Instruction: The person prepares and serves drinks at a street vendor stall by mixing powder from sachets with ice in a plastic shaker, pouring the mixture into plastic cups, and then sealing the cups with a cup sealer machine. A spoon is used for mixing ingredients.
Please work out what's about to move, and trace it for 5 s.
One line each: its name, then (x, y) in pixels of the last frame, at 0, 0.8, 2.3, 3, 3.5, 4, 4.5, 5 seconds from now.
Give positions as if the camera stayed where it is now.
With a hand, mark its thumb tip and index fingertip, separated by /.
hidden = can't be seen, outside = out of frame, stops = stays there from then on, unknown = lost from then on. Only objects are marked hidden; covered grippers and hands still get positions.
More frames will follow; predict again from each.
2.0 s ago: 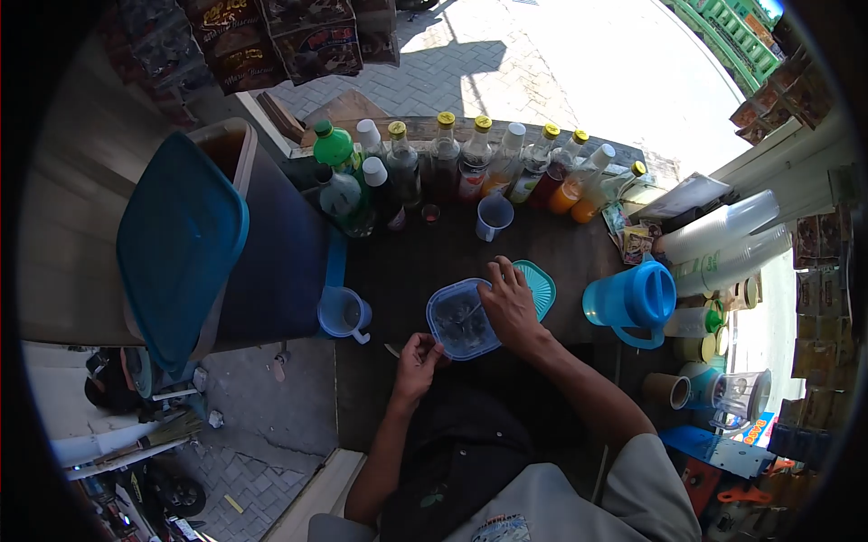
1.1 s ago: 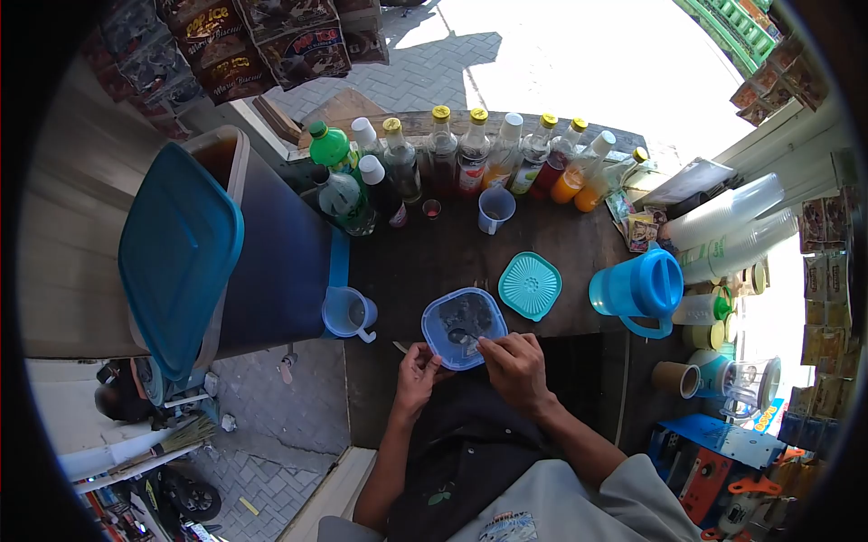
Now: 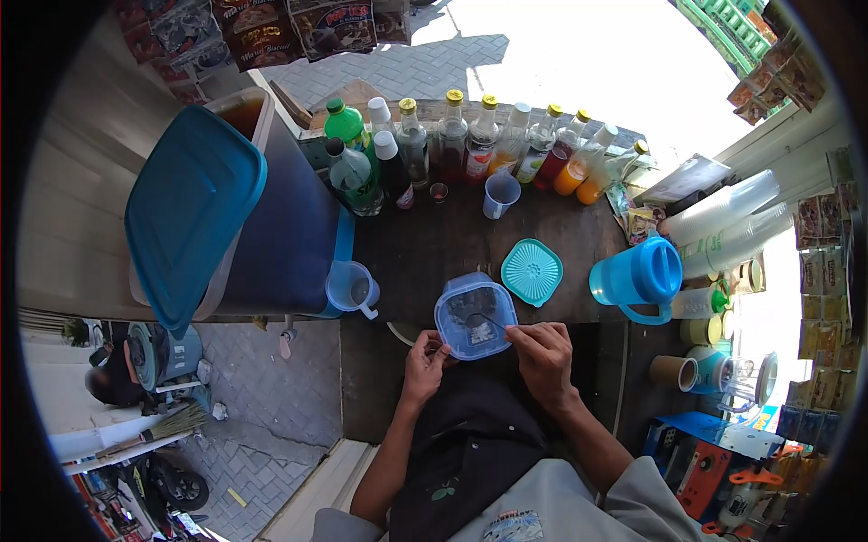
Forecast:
translucent blue square container: (475, 317) (473, 319) (472, 301) (454, 312) (455, 309) (454, 309) (453, 308) (457, 303)
metal spoon: (486, 321) (484, 314) (498, 300) (461, 314) (452, 318) (449, 313) (454, 293) (470, 289)
left hand: (450, 342)/(446, 338) (450, 346)/(446, 340) (438, 311)/(438, 312) (423, 320)/(419, 319) (424, 317)/(420, 317) (425, 317)/(420, 316) (425, 319)/(420, 317) (442, 332)/(441, 335)
right hand: (517, 337)/(512, 330) (506, 332)/(500, 325) (532, 316)/(536, 308) (486, 313)/(476, 303) (481, 310)/(473, 300) (472, 305)/(465, 297) (480, 298)/(468, 285) (496, 298)/(493, 289)

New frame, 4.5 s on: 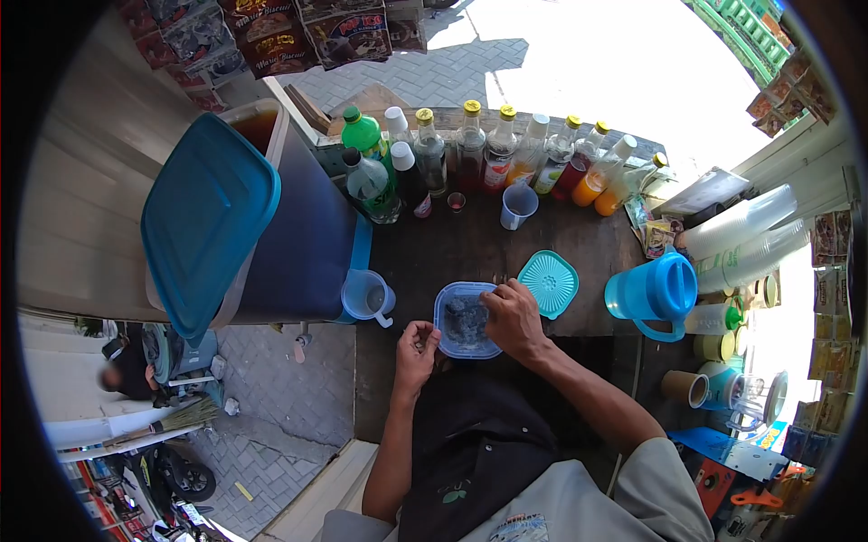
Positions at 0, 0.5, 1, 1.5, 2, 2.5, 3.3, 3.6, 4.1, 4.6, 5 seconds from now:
translucent blue square container: (467, 320) (471, 315) (467, 313) (464, 315) (471, 312) (473, 314) (461, 321) (472, 332) (496, 337) (474, 328) (466, 330)
metal spoon: (468, 306) (484, 303) (460, 315) (458, 302) (484, 309) (479, 308) (488, 327) (501, 335) (517, 327) (495, 320) (491, 336)
left hand: (439, 329)/(434, 327) (455, 344)/(454, 346) (431, 305)/(431, 303) (434, 321)/(435, 307) (436, 332)/(419, 327) (442, 326)/(439, 329) (424, 340)/(417, 342) (434, 339)/(427, 342) (460, 338)/(453, 345) (440, 330)/(435, 339) (434, 329)/(426, 333)
right hand: (494, 311)/(482, 297) (510, 312)/(506, 303) (489, 320)/(478, 309) (476, 313)/(469, 301) (509, 319)/(508, 316) (503, 324)/(499, 323) (522, 336)/(517, 330) (528, 342)/(526, 339) (549, 340)/(546, 337) (527, 332)/(526, 326) (524, 356)/(515, 348)

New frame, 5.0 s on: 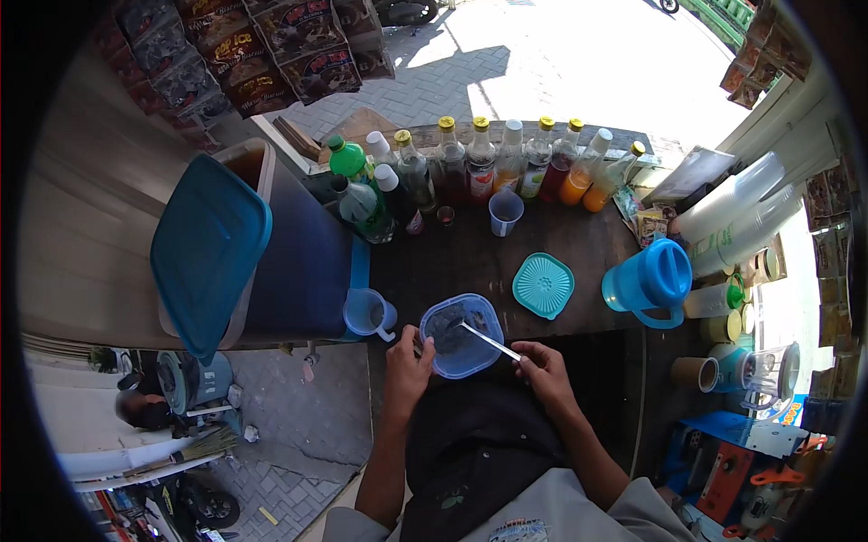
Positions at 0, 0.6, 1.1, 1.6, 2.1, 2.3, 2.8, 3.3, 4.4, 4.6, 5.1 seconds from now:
translucent blue square container: (461, 336) (474, 350) (474, 343) (459, 320) (466, 310) stops
metal spoon: (487, 340) (488, 336) (484, 329) (487, 306) (482, 308) (483, 300) (475, 300) (463, 293) (453, 295) (449, 294) (444, 304)
left hand: (430, 338)/(424, 343) (443, 344)/(436, 346) (443, 335)/(435, 340) (426, 323)/(422, 331) (449, 337)/(448, 339) (454, 369)/(453, 368) (412, 455)/(413, 464) (404, 414)/(406, 417) (410, 429)/(410, 429) stops
right hand: (521, 357)/(512, 350) (509, 344)/(518, 344) (505, 343)/(518, 343) (511, 321)/(519, 321) (513, 306)/(514, 307) (502, 299)/(505, 299) (494, 296)/(494, 295) (485, 298)/(479, 295) (479, 307)/(475, 302) (476, 305)/(472, 299) (470, 315)/(466, 307)

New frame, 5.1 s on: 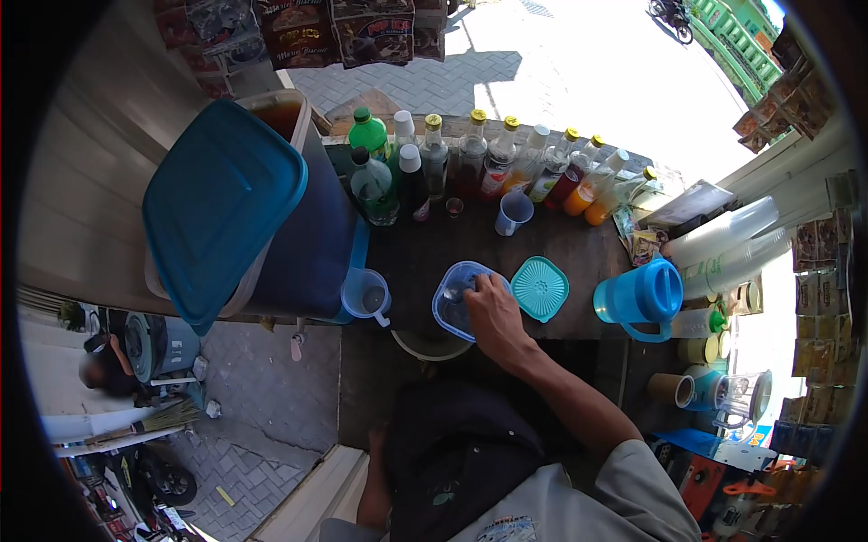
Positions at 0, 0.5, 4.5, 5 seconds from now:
blue lidded pitcher: (639, 295) (639, 295) (542, 327) (541, 327)
right hand: (479, 308)/(475, 300) (483, 301)/(482, 295) (545, 320)/(580, 334) (563, 332)/(588, 337)

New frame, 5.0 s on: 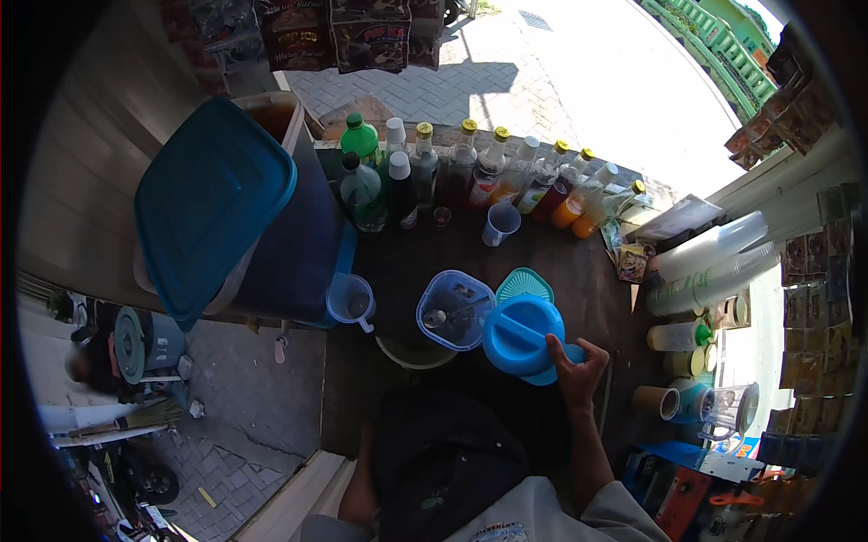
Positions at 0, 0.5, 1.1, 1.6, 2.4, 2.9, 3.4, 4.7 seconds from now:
translucent blue square container: (454, 310) (454, 310) (455, 311) (467, 329) (464, 326) (478, 331) (471, 329) (469, 326)
metal spoon: (449, 314) (449, 314) (452, 312) (469, 325) (471, 311) (472, 330) (473, 316) (470, 325)
blue lidded pitcher: (525, 337) (604, 333) (623, 309) stops
right hand: (547, 342)/(571, 348) (645, 350)/(630, 349) (499, 312)/(505, 300) (498, 334)/(499, 326) (493, 335)/(490, 326) (495, 355)/(491, 344) (494, 340)/(488, 328) (500, 340)/(500, 335)

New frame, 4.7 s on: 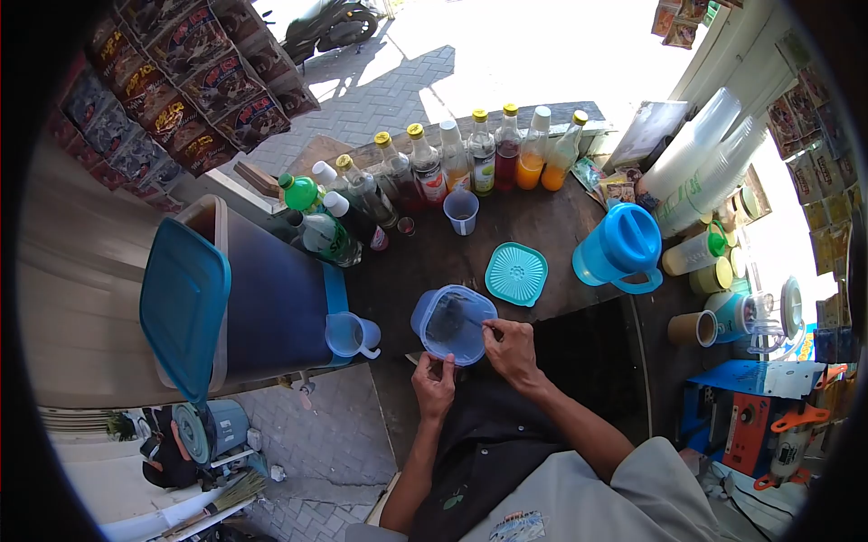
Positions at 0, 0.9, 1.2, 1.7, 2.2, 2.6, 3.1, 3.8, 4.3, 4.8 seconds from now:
translucent blue square container: (454, 324) (448, 329) (443, 332) (447, 333) (453, 330) (455, 330) (444, 332) (443, 327) (431, 324) (416, 306)
metal spoon: (468, 318) (452, 342) (449, 339) (448, 333) (459, 336) (465, 324) (452, 344) (446, 320) (424, 310) (406, 300)
left hand: (451, 353)/(446, 358) (444, 362)/(441, 356) (438, 364)/(436, 358) (440, 365)/(437, 358) (445, 362)/(442, 355) (451, 361)/(448, 354) (437, 364)/(434, 357) (440, 359)/(436, 351) (430, 354)/(427, 346) (415, 339)/(421, 341)
right hand: (487, 328)/(487, 323) (462, 350)/(471, 353) (461, 342)/(475, 352) (456, 336)/(468, 346) (467, 353)/(473, 353) (473, 342)/(483, 346) (462, 360)/(472, 366) (457, 325)/(455, 322) (433, 315)/(428, 303) (520, 316)/(523, 307)

